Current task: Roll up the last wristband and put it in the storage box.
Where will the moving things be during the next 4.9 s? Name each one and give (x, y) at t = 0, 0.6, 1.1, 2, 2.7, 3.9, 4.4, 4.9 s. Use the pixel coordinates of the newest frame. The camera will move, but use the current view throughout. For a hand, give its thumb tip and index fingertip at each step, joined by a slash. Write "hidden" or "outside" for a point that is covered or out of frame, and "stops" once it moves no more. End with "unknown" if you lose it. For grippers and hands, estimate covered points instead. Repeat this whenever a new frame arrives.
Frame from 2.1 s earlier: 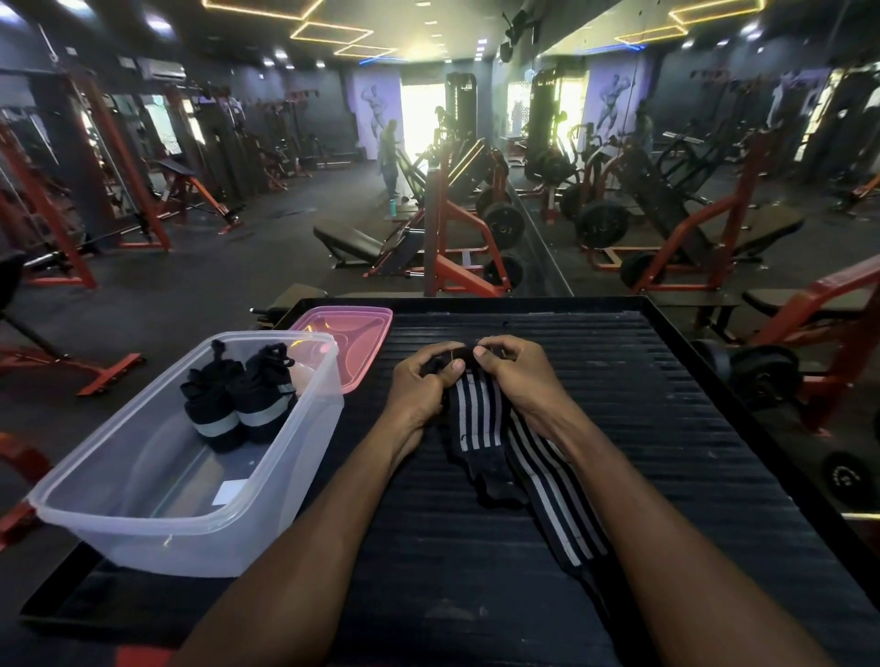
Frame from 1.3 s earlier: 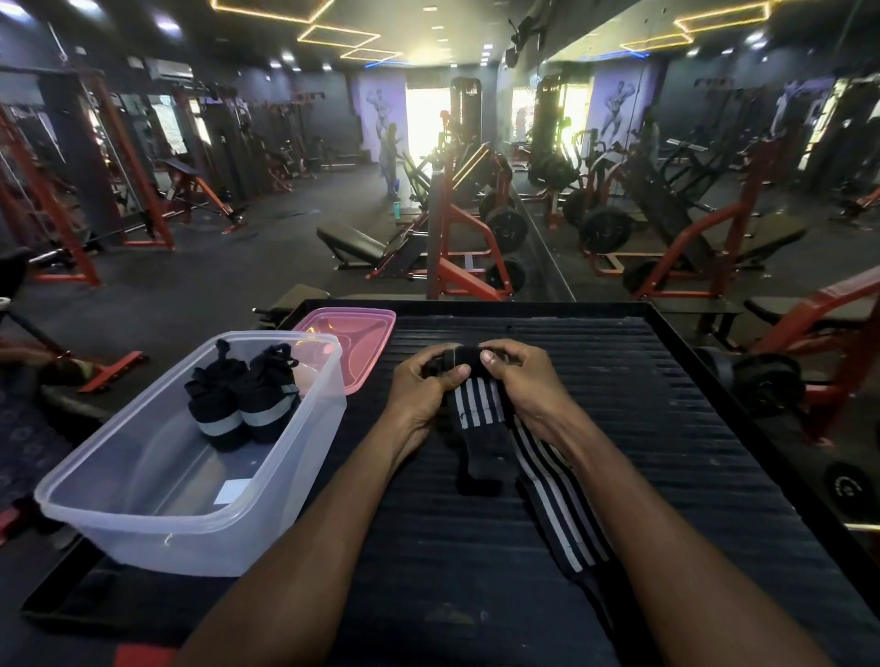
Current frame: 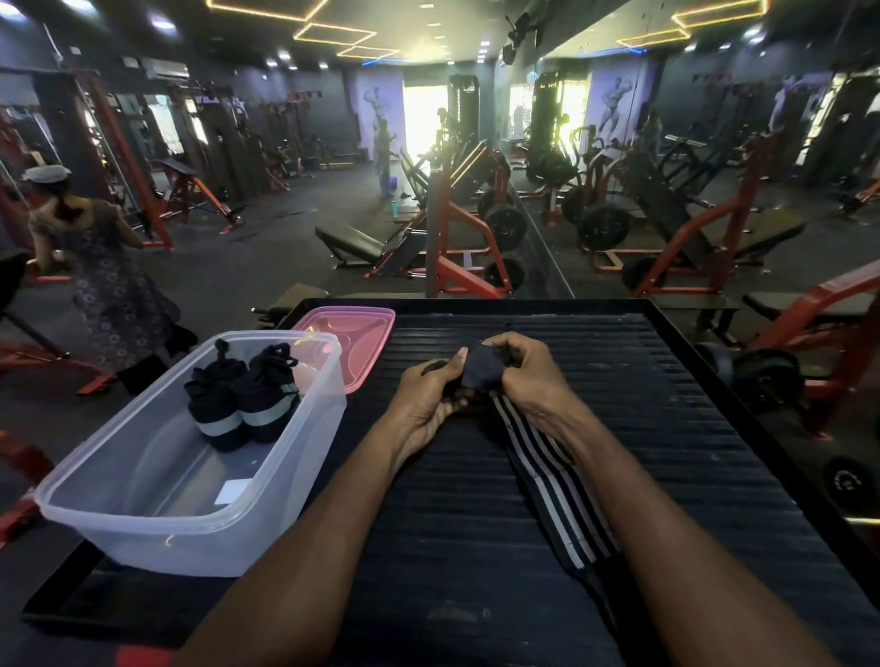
black wristband with grey stripes: (478, 371) (477, 363) (477, 364) (470, 363) (475, 367) (426, 371) stops
left hand: (465, 360)/(473, 364) (466, 380)/(468, 350) (472, 380)/(466, 347) (474, 373)/(472, 360) (468, 357)/(457, 348) (434, 370)/(428, 358) (437, 355)/(388, 337) (502, 380)/(496, 370)
right hand: (491, 378)/(479, 355) (473, 382)/(475, 367) (477, 395)/(473, 368) (482, 357)/(479, 355) (478, 372)/(479, 359) (492, 377)/(496, 375) (497, 388)/(503, 381) (513, 404)/(526, 403)

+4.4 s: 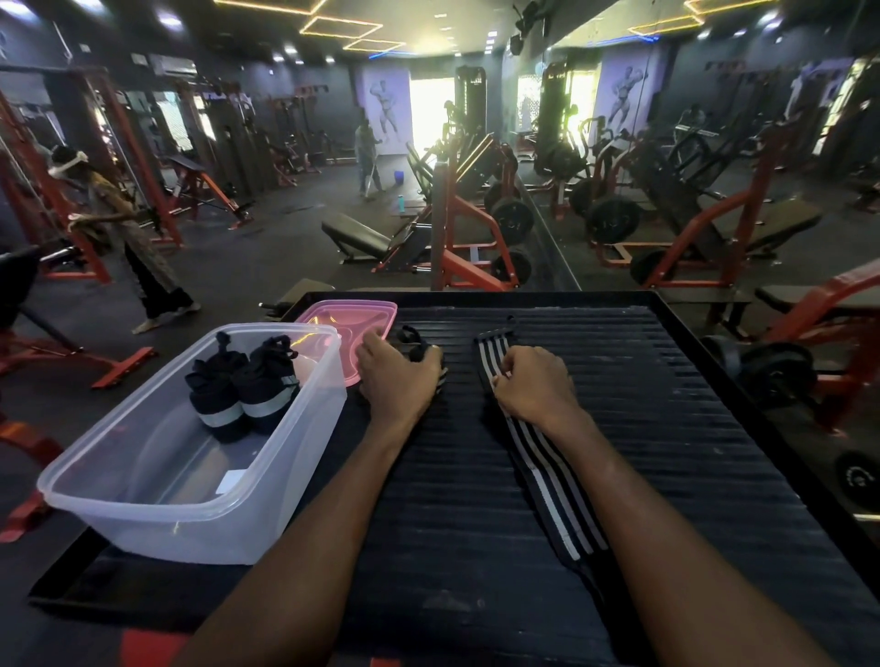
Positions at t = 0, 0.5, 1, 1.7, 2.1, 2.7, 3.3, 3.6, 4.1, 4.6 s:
left hand: (435, 347)/(387, 329) (501, 372)/(496, 361) (507, 355)/(517, 368) (515, 354)/(511, 357) (507, 349)/(517, 360) (501, 361)/(510, 351) (494, 349)/(496, 344) (501, 356)/(505, 347) (510, 361)/(511, 352) (506, 366)/(509, 351)
right hand: (497, 380)/(503, 373) (513, 396)/(526, 395) (516, 360)/(515, 363) (521, 350)/(516, 350) (524, 326)/(515, 343) (530, 352)/(529, 353) (545, 345)/(544, 339) (537, 335)/(533, 330) (519, 353)/(519, 356) (518, 359)/(515, 353)

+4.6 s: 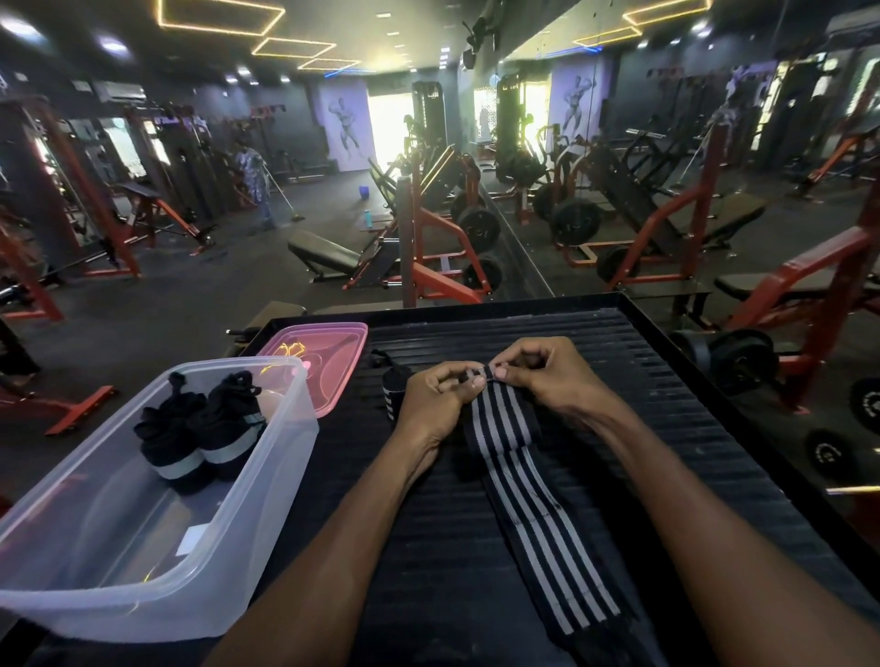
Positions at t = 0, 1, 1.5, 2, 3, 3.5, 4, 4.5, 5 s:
black wristband with grey stripes: (528, 506) (532, 508) (529, 506) (530, 505) (532, 510) (533, 501) (528, 495) (520, 491) (513, 492)

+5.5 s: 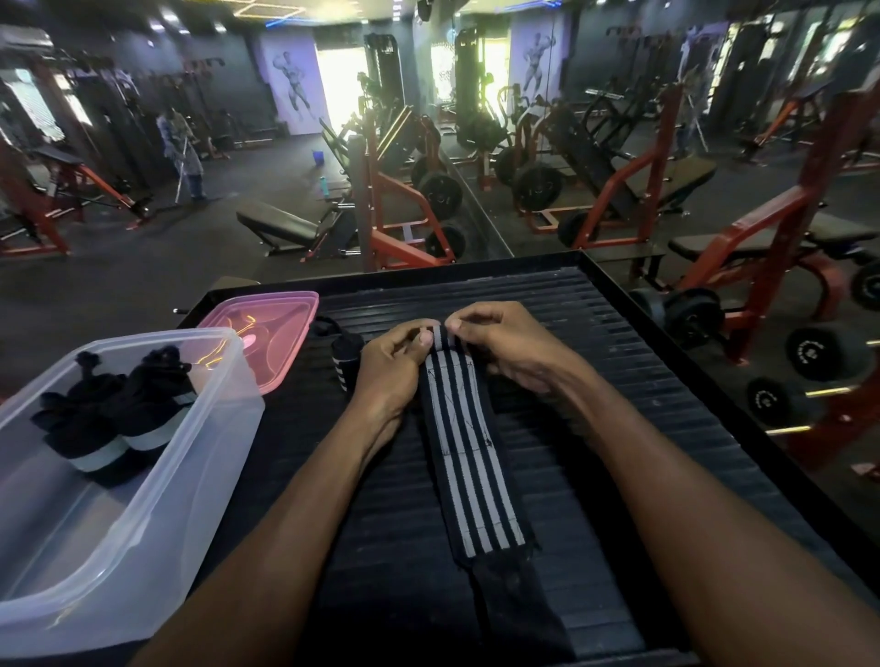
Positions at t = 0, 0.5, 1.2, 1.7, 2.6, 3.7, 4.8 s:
black wristband with grey stripes: (472, 461) (475, 454) (458, 441) (446, 431) (450, 412) (453, 390) (447, 355)
left hand: (429, 337)/(443, 326) (437, 341)/(448, 341) (428, 345)/(444, 345) (409, 331)/(430, 345) (429, 336)/(437, 333) (440, 346)/(443, 334) (442, 346)/(440, 330)

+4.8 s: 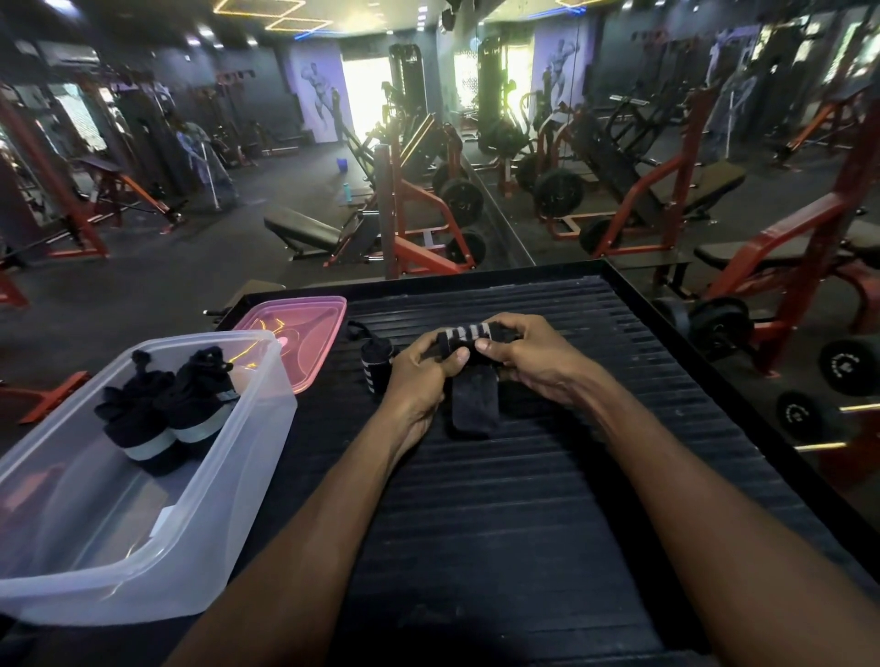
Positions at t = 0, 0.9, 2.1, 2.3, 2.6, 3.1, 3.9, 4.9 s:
black wristband with grey stripes: (472, 360) (464, 352) (463, 342) (458, 339) (451, 345) (447, 358) (268, 361) (129, 457)
left hand: (467, 352)/(465, 335) (462, 346)/(461, 338) (466, 366)/(462, 329) (457, 364)/(450, 324) (462, 369)/(445, 335) (396, 348)/(405, 337) (116, 370)/(138, 379) (22, 444)/(36, 429)
right hand: (476, 348)/(469, 339) (469, 341)/(465, 331) (472, 339)/(470, 325) (460, 334)/(478, 326) (460, 337)/(487, 322) (439, 335)/(442, 343) (202, 369)/(235, 353) (105, 465)/(114, 448)

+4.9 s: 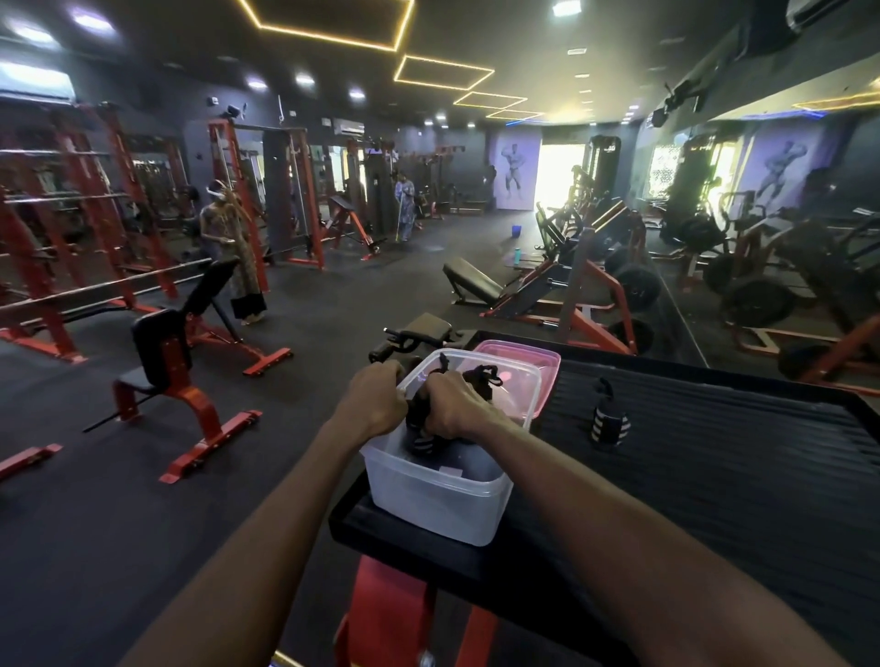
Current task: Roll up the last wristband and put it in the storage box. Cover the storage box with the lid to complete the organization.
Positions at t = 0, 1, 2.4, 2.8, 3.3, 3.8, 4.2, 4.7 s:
black wristband with grey stripes: (609, 424) (605, 401) (451, 433) (449, 436) (475, 431) stops
black wristband with grey stripes: (422, 424) hidden (420, 441) (420, 439) (458, 447) stops
pink plastic lid: (516, 374) (516, 374) (516, 374) (516, 374) (516, 374) (518, 378) (540, 362) (591, 343)
left hand: (396, 393)/(397, 386) (509, 380)/(510, 383) (421, 393)/(423, 390) (418, 384)/(425, 379) (510, 362)/(514, 358) (540, 363)/(534, 373) (535, 359)/(535, 360) (561, 303)/(535, 296)
right hand: (429, 423)/(431, 414) (577, 408)/(603, 389) (455, 433)/(456, 414) (458, 434)/(455, 414) (552, 354)/(542, 357) (534, 421)/(535, 411) (567, 377)/(562, 374) (624, 284)/(619, 279)

